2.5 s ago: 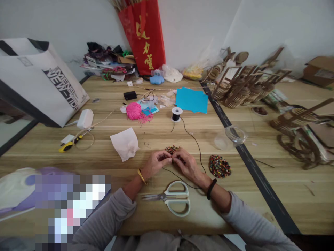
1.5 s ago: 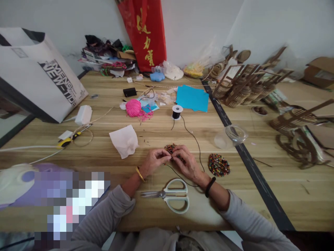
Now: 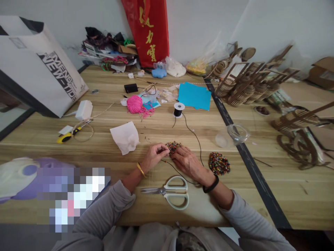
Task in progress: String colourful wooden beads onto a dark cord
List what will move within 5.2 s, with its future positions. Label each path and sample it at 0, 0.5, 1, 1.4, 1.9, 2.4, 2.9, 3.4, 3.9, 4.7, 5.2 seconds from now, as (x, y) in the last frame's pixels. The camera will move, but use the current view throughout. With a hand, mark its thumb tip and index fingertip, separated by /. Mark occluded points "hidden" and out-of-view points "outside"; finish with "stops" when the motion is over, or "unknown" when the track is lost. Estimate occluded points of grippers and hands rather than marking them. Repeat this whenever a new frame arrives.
white paper tissue: (125, 137) (125, 137) (125, 137) (125, 137) (125, 137) (125, 137) (125, 137) (125, 137) (125, 136) (128, 140) (127, 129)
left hand: (171, 151)/(169, 153) (172, 152)/(169, 153) (172, 153)/(170, 155) (171, 154)/(170, 155) (172, 154)/(170, 155) (172, 154)/(170, 155) (173, 157)/(171, 158) (169, 155)/(170, 154) (142, 155)/(141, 144) (141, 158)/(137, 150) (126, 150)/(123, 138)
right hand: (174, 159)/(172, 161) (176, 155)/(174, 155) (175, 155)/(174, 154) (175, 155)/(175, 154) (175, 155)/(173, 153) (175, 156)/(173, 154) (174, 157)/(174, 158) stops

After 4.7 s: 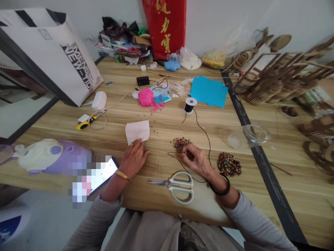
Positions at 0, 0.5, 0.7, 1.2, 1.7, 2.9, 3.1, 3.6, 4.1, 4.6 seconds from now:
white paper tissue: (138, 132) (138, 121) (132, 130) (139, 138) (132, 139) (134, 147) (134, 147) (134, 147) (135, 143) (140, 139)
smartphone with lit screen: (95, 178) (95, 178) (95, 178) (95, 178) (95, 178) (103, 173) (105, 169) (110, 157) (105, 164) (105, 164)
left hand: (149, 151)/(146, 143) (136, 140)/(133, 129) (136, 149)/(134, 138) (141, 157)/(145, 154) (147, 160)/(147, 150) (106, 179)/(89, 167) (111, 174)/(91, 163) (118, 161)/(97, 150) (146, 162)/(142, 147) (148, 156)/(148, 146)

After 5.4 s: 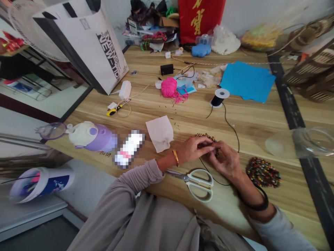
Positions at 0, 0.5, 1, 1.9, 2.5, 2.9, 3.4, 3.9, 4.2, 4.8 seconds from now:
left hand: (214, 149)/(215, 147) (211, 149)/(206, 151) stops

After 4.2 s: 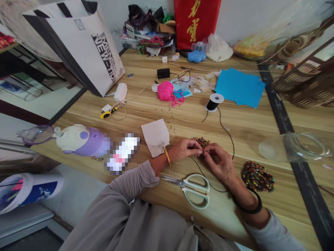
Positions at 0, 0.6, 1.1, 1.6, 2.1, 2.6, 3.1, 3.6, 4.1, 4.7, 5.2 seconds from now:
left hand: (204, 154)/(202, 153) (205, 153)/(202, 153) (205, 153)/(202, 154) (204, 148)/(202, 149) (202, 148)/(202, 147) (204, 149)/(201, 146) (203, 149)/(202, 146) (202, 148)/(201, 149) (203, 152)/(202, 152) (204, 151)/(201, 152) (203, 149)/(201, 149)

